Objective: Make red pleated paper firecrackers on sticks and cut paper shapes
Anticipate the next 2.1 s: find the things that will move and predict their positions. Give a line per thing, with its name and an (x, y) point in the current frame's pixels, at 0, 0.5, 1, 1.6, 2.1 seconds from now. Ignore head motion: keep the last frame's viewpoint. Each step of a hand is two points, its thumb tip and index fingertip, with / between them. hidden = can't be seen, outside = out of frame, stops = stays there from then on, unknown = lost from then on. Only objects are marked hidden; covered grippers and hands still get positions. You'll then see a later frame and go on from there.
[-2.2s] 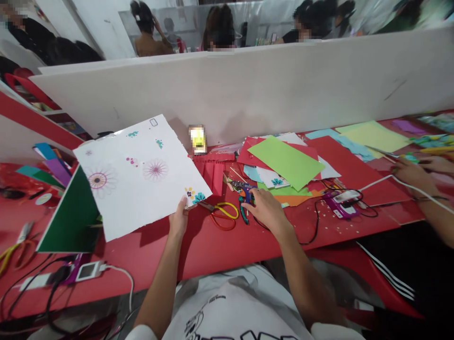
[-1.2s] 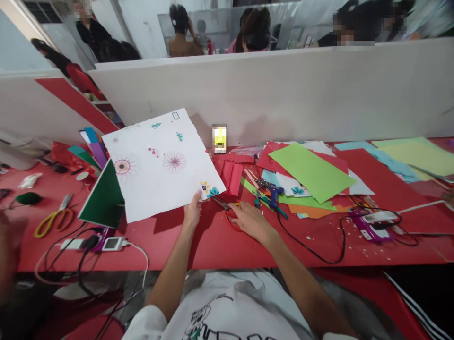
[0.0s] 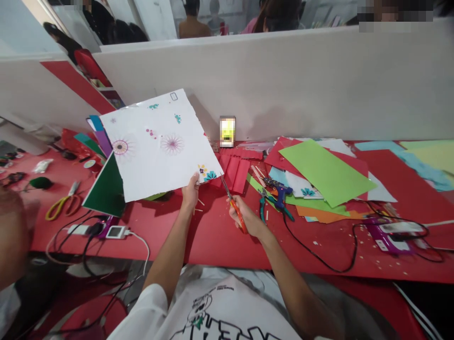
white floral-patterned board: (157, 147) (162, 146) (165, 147) (168, 147) (171, 147)
left hand: (198, 171)/(193, 165) (202, 174)/(197, 167) (202, 174)/(197, 167) (204, 176)/(201, 169) (206, 177)/(204, 171)
right hand: (225, 208)/(227, 205) (225, 200)/(226, 199) (226, 197)/(227, 202) stops

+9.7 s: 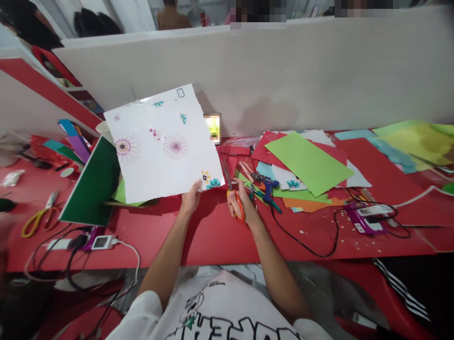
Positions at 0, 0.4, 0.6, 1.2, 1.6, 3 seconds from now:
white floral-patterned board: (163, 145) (150, 144) (150, 145) (153, 144) (157, 142) (162, 134)
left hand: (201, 178)/(196, 167) (196, 174)/(190, 164) (195, 175)/(190, 165) (201, 177)/(198, 169) (204, 175)/(202, 172) (209, 174)/(204, 163)

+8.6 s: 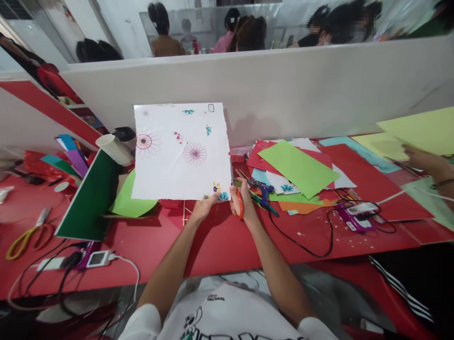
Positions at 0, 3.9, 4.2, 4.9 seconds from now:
white floral-patterned board: (182, 152) (177, 153) (167, 154) (165, 148)
scissors with red and yellow handles: (236, 195) (261, 181) (257, 185) (248, 195)
left hand: (223, 193)/(219, 186) (217, 192)/(216, 186) (215, 189)/(213, 182) (210, 189)/(207, 183)
right hand: (229, 184)/(232, 182) (269, 158)/(259, 166) unknown

